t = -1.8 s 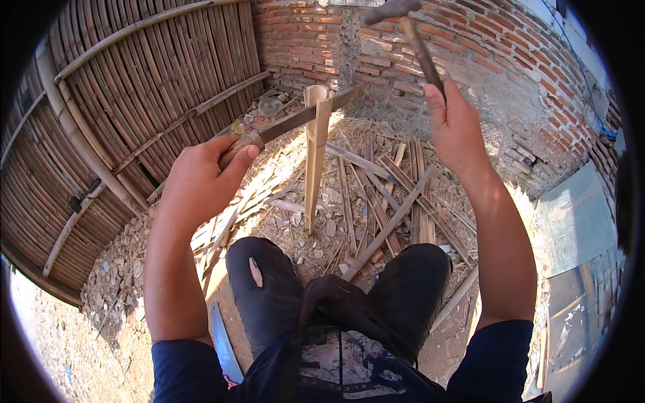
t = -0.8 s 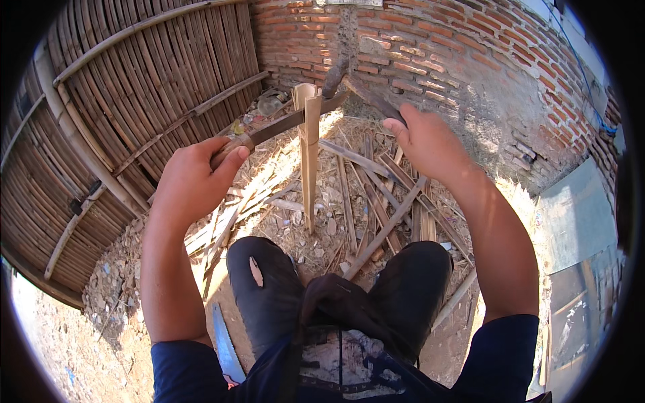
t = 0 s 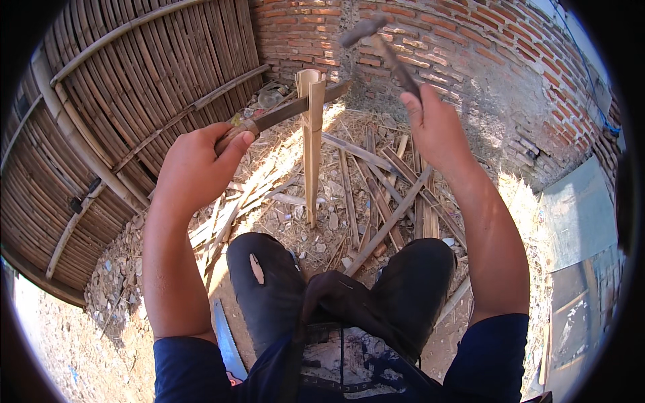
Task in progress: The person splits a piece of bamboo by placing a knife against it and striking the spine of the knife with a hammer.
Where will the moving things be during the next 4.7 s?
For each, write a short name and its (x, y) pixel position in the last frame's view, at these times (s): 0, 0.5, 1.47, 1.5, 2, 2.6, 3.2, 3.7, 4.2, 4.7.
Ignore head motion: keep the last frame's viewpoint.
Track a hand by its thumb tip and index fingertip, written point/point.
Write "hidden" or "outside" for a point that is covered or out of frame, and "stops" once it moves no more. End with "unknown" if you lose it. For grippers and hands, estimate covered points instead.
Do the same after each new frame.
wooden-handled knife: (279, 115) (273, 118) (265, 121) (264, 122) (265, 119) (264, 119) (260, 120) (255, 123) (257, 124) (262, 122)
hammer: (391, 57) (358, 92) (352, 92) (352, 88) (352, 85) (387, 44) (389, 51) (386, 31) (409, 28) (401, 40)
long half-round bamboo piece: (311, 141) (304, 143) (296, 143) (295, 144) (295, 141) (294, 141) (291, 139) (286, 141) (287, 142) (293, 140)
left hand: (249, 137)/(230, 140) (242, 135)/(222, 139) (234, 142)/(217, 145) (233, 142)/(215, 146) (233, 138)/(216, 145) (234, 142)/(215, 146) (230, 142)/(213, 150) (226, 147)/(211, 158) (227, 147)/(212, 154) (231, 143)/(215, 150)
right hand: (398, 104)/(411, 116) (378, 109)/(393, 120) (378, 103)/(400, 113) (375, 105)/(399, 112) (371, 105)/(391, 117) (399, 73)/(415, 88) (401, 92)/(416, 100) (388, 74)/(399, 80) (393, 72)/(397, 75) (386, 91)/(395, 87)

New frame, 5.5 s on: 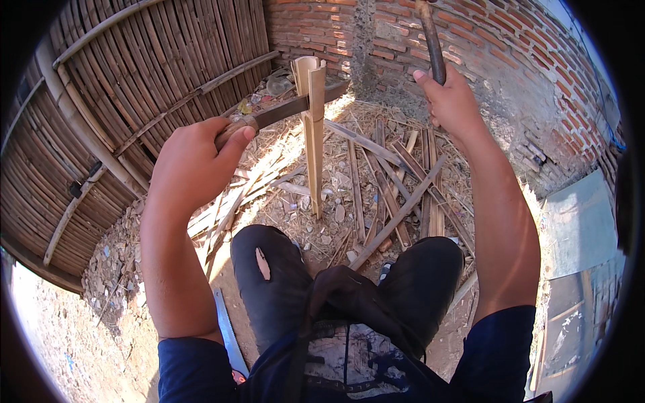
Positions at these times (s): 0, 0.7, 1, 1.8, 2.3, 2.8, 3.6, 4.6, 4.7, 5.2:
wooden-handled knife: (282, 111) (290, 109) (296, 111) (309, 119) (307, 121) (310, 129) (309, 131) (329, 184) (329, 180) (334, 178)
hammer: (431, 36) (452, 34) (388, 73) (439, 49) (400, 81) (388, 107) (424, 101) (484, 135) (486, 149) (459, 166)
long half-round bamboo piece: (313, 131) (313, 122) (318, 123) (330, 130) (330, 133) (330, 135) (333, 129) (365, 158) (366, 153) (374, 154)
left hand: (248, 131)/(226, 139) (262, 140)/(241, 152) (270, 141)/(247, 151) (277, 150)/(254, 158) (274, 152)/(250, 161) (281, 155)/(252, 170) (276, 176)/(258, 153) (307, 217)/(288, 203) (308, 213)/(287, 200) (306, 204)/(296, 193)
right hand: (419, 83)/(425, 86) (445, 69)/(455, 76) (417, 102)/(427, 97) (436, 102)/(443, 97) (424, 111)/(434, 105) (415, 133)/(423, 127) (426, 132)/(423, 143) (483, 192)/(471, 186) (477, 198)/(471, 188) (454, 211)/(452, 203)

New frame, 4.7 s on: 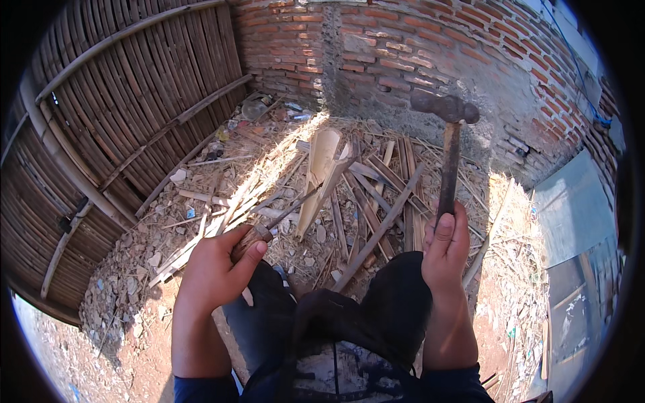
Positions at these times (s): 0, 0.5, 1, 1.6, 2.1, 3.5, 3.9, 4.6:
wooden-handled knife: (285, 213) (290, 210) (292, 207) (285, 199) (283, 198) (281, 204) (281, 203) (273, 203)
hammer: (450, 159) (423, 181) (373, 201) (380, 186) (380, 181) (353, 196) (396, 173) (353, 194)
long half-round bamboo piece: (321, 181) (328, 181) (328, 182) (313, 175) (314, 173) (307, 172) (307, 171) (295, 168)
left hand: (265, 248)/(249, 235) (264, 239)/(256, 227) (267, 235)/(252, 222) (252, 227)/(241, 218) (255, 222)/(242, 215) (255, 229)/(240, 226) (255, 229)/(242, 229) (251, 225)/(236, 226)
right hand: (443, 214)/(437, 203) (420, 229)/(420, 219) (385, 239)/(388, 227) (398, 224)/(394, 217) (395, 220)/(388, 224) (363, 228)/(368, 227) (390, 218)/(390, 217) (366, 225)/(366, 225)

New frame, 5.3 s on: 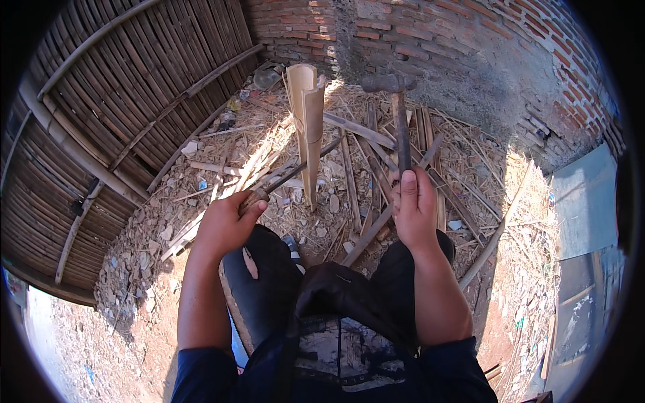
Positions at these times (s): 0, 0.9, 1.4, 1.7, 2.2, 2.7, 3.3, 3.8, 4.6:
wooden-handled knife: (287, 176) (302, 171) (297, 173) (299, 171) (301, 172) (301, 173) (297, 173) (296, 171) (290, 170)
hammer: (401, 125) (372, 157) (366, 156) (389, 145) (365, 159) (391, 143) (390, 142) (389, 136) (350, 161)
long half-round bamboo piece: (309, 133) (331, 123) (321, 124) (322, 123) (327, 124) (330, 122) (323, 119) (319, 118) (307, 115)
left hand: (266, 207)/(252, 199) (280, 205)/(263, 201) (276, 208)/(260, 204) (278, 206)/(261, 202) (277, 209)/(265, 191) (280, 202)/(266, 193) (277, 196)/(261, 192) (276, 195)/(262, 192) (272, 191)/(257, 190)
right hand: (406, 173)/(394, 178) (389, 187)/(391, 190) (379, 185)/(380, 187) (386, 182)/(388, 183) (377, 186)/(381, 191) (391, 181)/(391, 181) (388, 178)/(386, 180) (386, 175)/(380, 177) (360, 184)/(364, 189)

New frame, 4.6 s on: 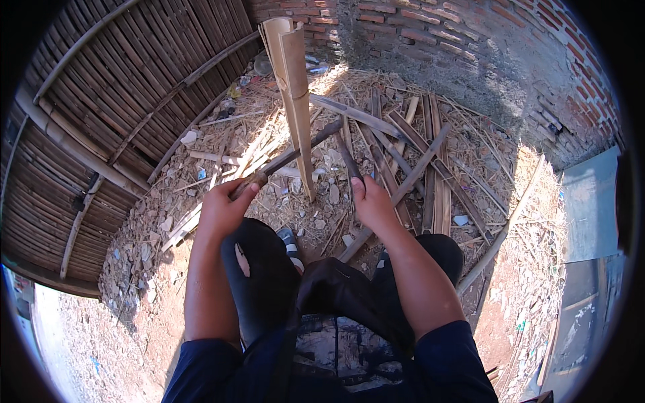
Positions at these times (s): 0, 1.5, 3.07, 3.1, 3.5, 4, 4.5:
wooden-handled knife: (278, 164) (283, 146) (274, 152) (275, 152) (276, 153) stops
hammer: (346, 153) (353, 127) (335, 143) (336, 140) (338, 152) stops
long half-round bamboo piece: (296, 104) (315, 88) (299, 97) (299, 98) (296, 101) stops
left hand: (258, 187)/(245, 185) (260, 164)/(255, 166) (257, 165)/(249, 169) stops
right hand: (355, 179)/(360, 184) (360, 155)/(369, 162) (346, 164)/(353, 171) (347, 161)/(354, 168) (345, 170)/(353, 178) (340, 168)/(351, 175) (339, 173)/(349, 181)

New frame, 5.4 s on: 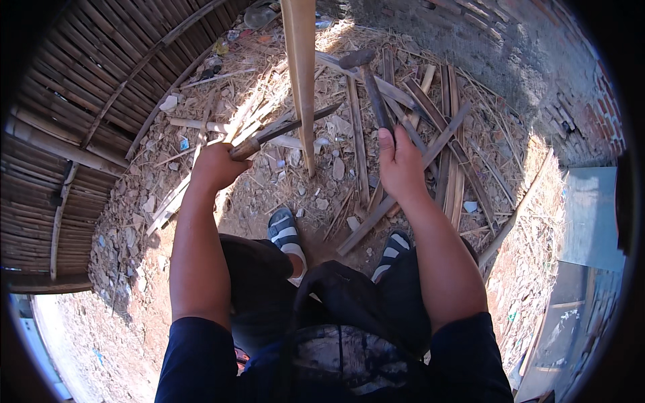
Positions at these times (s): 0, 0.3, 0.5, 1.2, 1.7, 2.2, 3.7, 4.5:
hammer: (374, 94) (354, 108) (374, 93) (342, 126) (340, 137) (340, 128) (356, 115) (338, 139)
right hand: (378, 133)/(382, 141) (368, 135)/(375, 144) (374, 132)/(378, 139) (352, 148)/(362, 156) (354, 153)/(363, 165) (349, 149)/(360, 156) (360, 147)/(365, 156) (343, 161)/(352, 169)

